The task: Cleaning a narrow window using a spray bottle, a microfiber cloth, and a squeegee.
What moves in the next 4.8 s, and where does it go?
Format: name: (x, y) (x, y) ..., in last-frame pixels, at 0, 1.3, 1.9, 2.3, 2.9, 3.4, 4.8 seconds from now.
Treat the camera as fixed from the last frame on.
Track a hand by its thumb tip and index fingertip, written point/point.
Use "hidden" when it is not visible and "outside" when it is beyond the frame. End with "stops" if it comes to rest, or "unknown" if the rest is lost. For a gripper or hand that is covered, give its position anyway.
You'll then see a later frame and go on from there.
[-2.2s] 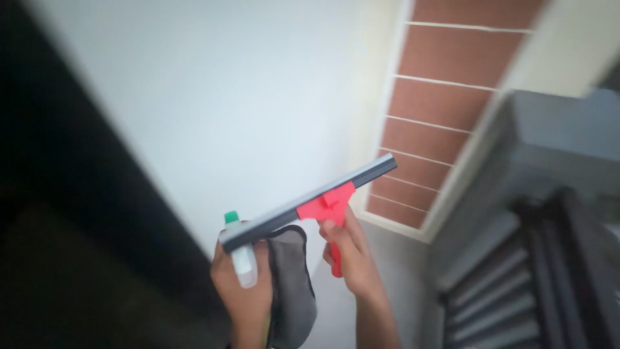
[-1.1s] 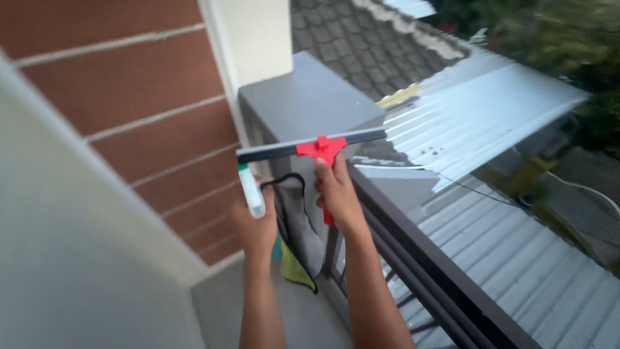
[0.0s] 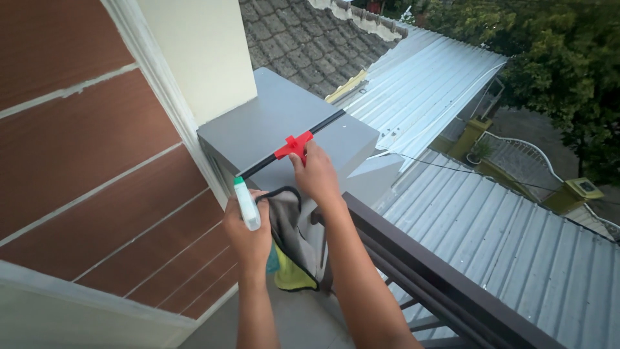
clear spray bottle with green nozzle: (254, 218) (240, 235) outside outside hidden hidden hidden
gray and lime microfiber cloth: (293, 238) (290, 241) (288, 324) (261, 330) hidden hidden hidden
left hand: (263, 201)/(263, 195) (249, 210)/(244, 203) outside/(214, 320) outside unknown
right hand: (292, 156)/(305, 150) (279, 192)/(263, 187) (257, 275)/(222, 295) (244, 250)/(221, 275) unknown

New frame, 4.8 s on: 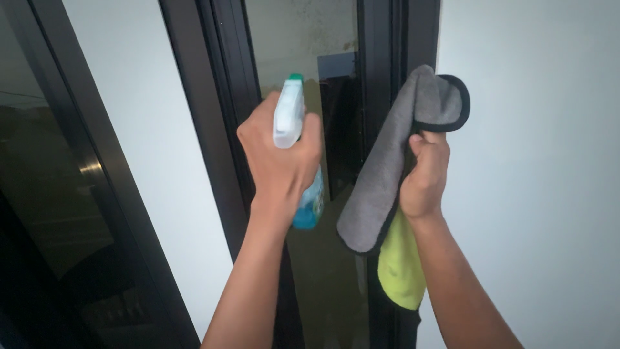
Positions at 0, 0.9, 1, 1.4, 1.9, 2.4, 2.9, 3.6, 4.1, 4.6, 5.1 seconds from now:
clear spray bottle with green nozzle: (297, 155) (297, 192) (304, 198) (299, 217) (303, 266) (301, 288) (281, 277) (267, 325) outside outside outside
gray and lime microfiber cloth: (395, 179) (395, 194) (397, 196) (400, 209) (399, 237) (397, 259) (396, 278) (368, 317) (366, 333) (389, 348) outside
left hand: (310, 114)/(302, 114) (308, 155)/(291, 134) (319, 166)/(305, 145) (311, 192)/(288, 156) (314, 231)/(251, 172) (309, 257)/(246, 199) (290, 247)/(220, 192) (292, 298)/(227, 236) (276, 311)/(222, 252) (310, 345)/(255, 286) outside/(246, 322)
right hand: (413, 143)/(408, 132) (419, 155)/(405, 150) (422, 155)/(407, 150) (427, 170)/(412, 169) (426, 199)/(408, 187) (425, 231)/(414, 195) (433, 254)/(415, 224) (405, 300)/(391, 276) (403, 319)/(388, 294) (432, 339)/(405, 315) outside/(391, 316)

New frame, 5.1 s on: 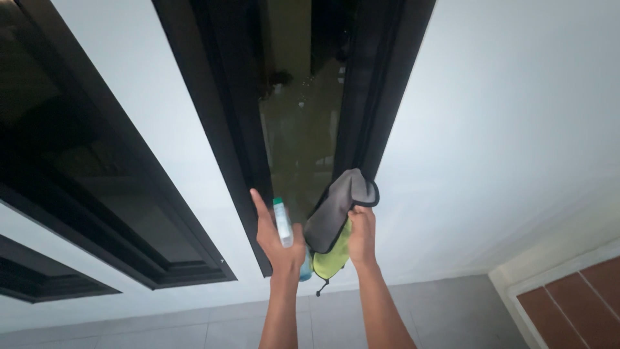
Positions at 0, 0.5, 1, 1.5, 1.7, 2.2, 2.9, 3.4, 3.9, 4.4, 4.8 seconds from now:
clear spray bottle with green nozzle: (291, 240) (293, 247) (302, 269) (302, 268) (301, 267) (295, 265) (295, 250) (301, 256) (303, 246) (302, 242) (301, 250)
gray and lime microfiber cloth: (335, 221) (338, 224) (347, 249) (345, 250) (342, 247) (333, 237) (335, 221) (340, 224) (347, 219) (341, 208) (346, 210)
left hand: (294, 222)/(252, 190) (293, 227)/(261, 189) (305, 255)/(272, 218) (306, 255)/(272, 221) (305, 254)/(273, 219) (302, 253)/(265, 219) (303, 232)/(259, 198) (306, 233)/(275, 196) (306, 223)/(255, 190) (304, 217)/(261, 182) (302, 224)/(262, 194)
right hand: (355, 212)/(344, 192) (354, 218)/(347, 207) (361, 240)/(356, 229) (364, 250)/(362, 243) (360, 251)/(355, 243) (352, 242)/(346, 236) (354, 220)/(351, 211) (360, 208)/(356, 195) (366, 196)/(362, 174) (361, 183)/(362, 164) (369, 188)/(370, 172)

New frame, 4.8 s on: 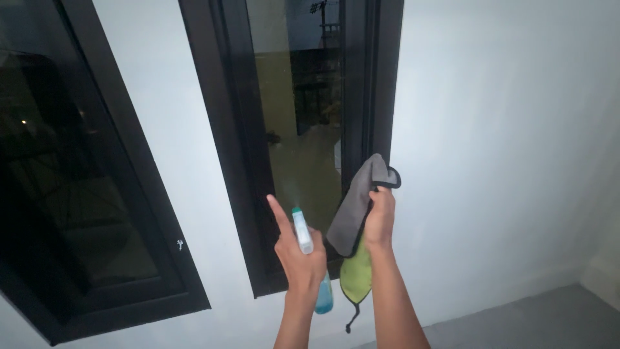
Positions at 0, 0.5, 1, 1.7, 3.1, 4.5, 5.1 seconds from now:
clear spray bottle with green nozzle: (312, 260) (313, 288) (313, 296) (321, 217) (305, 160) (323, 150) (319, 150)
gray and lime microfiber cloth: (356, 223) (362, 237) (363, 243) (369, 204) (375, 134) (354, 86) (346, 85)
left hand: (310, 231)/(265, 196) (318, 261)/(276, 224) (318, 266)/(275, 232) (329, 201)/(288, 159) (310, 143)/(290, 105) (327, 134)/(323, 88) (325, 134)/(316, 89)
right hand: (377, 192)/(375, 181) (382, 206)/(375, 191) (381, 214)/(375, 199) (378, 192)/(377, 194) (358, 112)/(365, 91) (321, 40)/(342, 13) (307, 67)/(309, 36)

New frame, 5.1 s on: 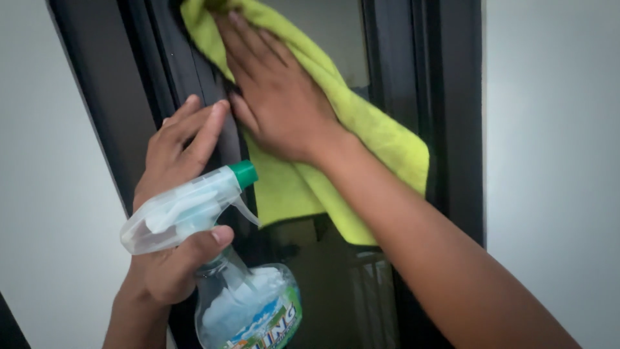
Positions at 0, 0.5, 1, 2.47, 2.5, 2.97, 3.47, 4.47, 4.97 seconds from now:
clear spray bottle with green nozzle: (228, 271) (226, 270) (219, 278) (246, 270) (247, 270) (236, 264) (240, 264) (266, 248) (251, 244)
gray and lime microfiber cloth: (315, 121) (308, 112) (362, 124) (327, 77) (308, 70) (352, 75) (381, 111) (397, 160) (379, 165)
left hand: (237, 224)/(220, 111) (230, 229)/(224, 117) (219, 238)/(213, 121) (253, 243)/(260, 129) (254, 243)/(261, 128) (240, 226)/(234, 120) (241, 224)/(235, 125) (274, 198)/(259, 92) (243, 189)/(235, 117)
right hand: (232, 92)/(224, 32) (229, 77)/(225, 18) (284, 40)/outside (215, 2)/outside (198, 8)/outside outside (343, 16)/outside (369, 66)/(395, 32) unknown

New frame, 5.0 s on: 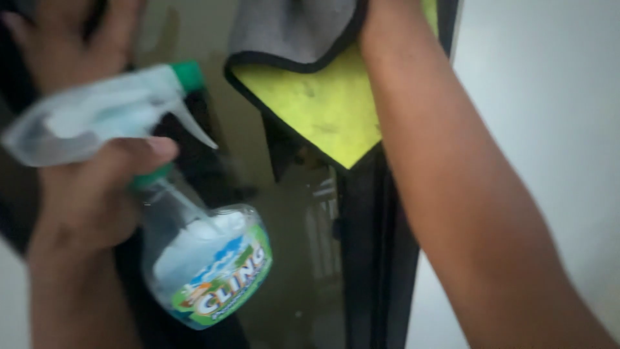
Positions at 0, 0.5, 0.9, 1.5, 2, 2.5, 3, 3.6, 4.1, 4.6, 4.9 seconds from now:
clear spray bottle with green nozzle: (179, 208) (223, 249) (264, 322) (281, 207) (204, 146) (231, 218) (214, 249) (184, 152) (182, 93) (157, 98) (150, 103)
gray and lime microfiber cloth: (327, 123) (309, 128) (261, 120) (290, 63) (232, 19) (229, 121) (208, 131) (204, 28) (239, 13) (192, 58) (218, 79)
left hand: (164, 144)/(146, 52) (247, 205)/(217, 49) (305, 252)/(304, 121) (318, 141)/(349, 70) (222, 73)/outside (240, 203)/(264, 138) (236, 232)/(256, 171) (208, 98)/(227, 55) (198, 19)/outside (167, 36)/outside (175, 37)/outside

